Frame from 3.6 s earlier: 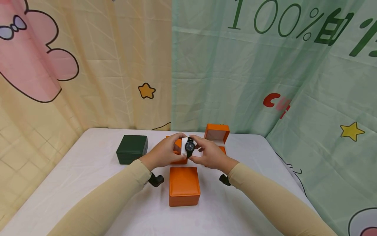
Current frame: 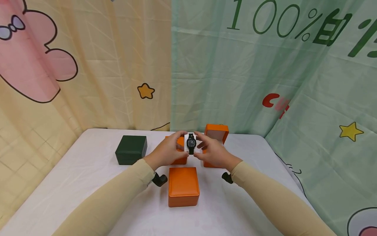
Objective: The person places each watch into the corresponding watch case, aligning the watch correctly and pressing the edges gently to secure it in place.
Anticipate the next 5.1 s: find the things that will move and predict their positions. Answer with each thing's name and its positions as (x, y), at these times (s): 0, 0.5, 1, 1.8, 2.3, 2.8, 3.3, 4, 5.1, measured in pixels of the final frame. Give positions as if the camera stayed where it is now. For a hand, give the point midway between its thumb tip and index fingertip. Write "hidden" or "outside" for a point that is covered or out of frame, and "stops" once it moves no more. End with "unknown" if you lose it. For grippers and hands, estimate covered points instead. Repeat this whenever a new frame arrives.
black watch on white cushion: (191, 144) (197, 141) (205, 141) (214, 143) (216, 143) (216, 147) (216, 150) (217, 152) (216, 154)
left hand: (187, 144) (194, 142) (202, 142) (211, 144) (212, 145) (212, 150) (211, 155) (211, 158) (211, 160)
right hand: (192, 144) (198, 142) (207, 140) (217, 143) (218, 143) (218, 147) (216, 151) (217, 154) (217, 155)

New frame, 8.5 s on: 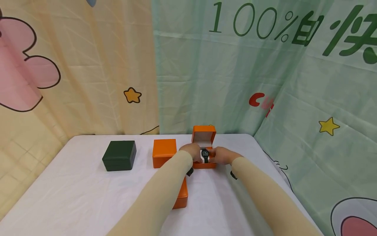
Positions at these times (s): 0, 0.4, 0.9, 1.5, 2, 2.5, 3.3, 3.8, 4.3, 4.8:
left hand: (198, 162) (197, 162) (198, 130) (195, 129) (195, 129) (195, 130) (196, 136) (198, 139) (198, 142) (198, 147)
right hand: (206, 159) (206, 159) (215, 137) (211, 126) (212, 127) (212, 128) (213, 133) (213, 136) (213, 140) (213, 146)

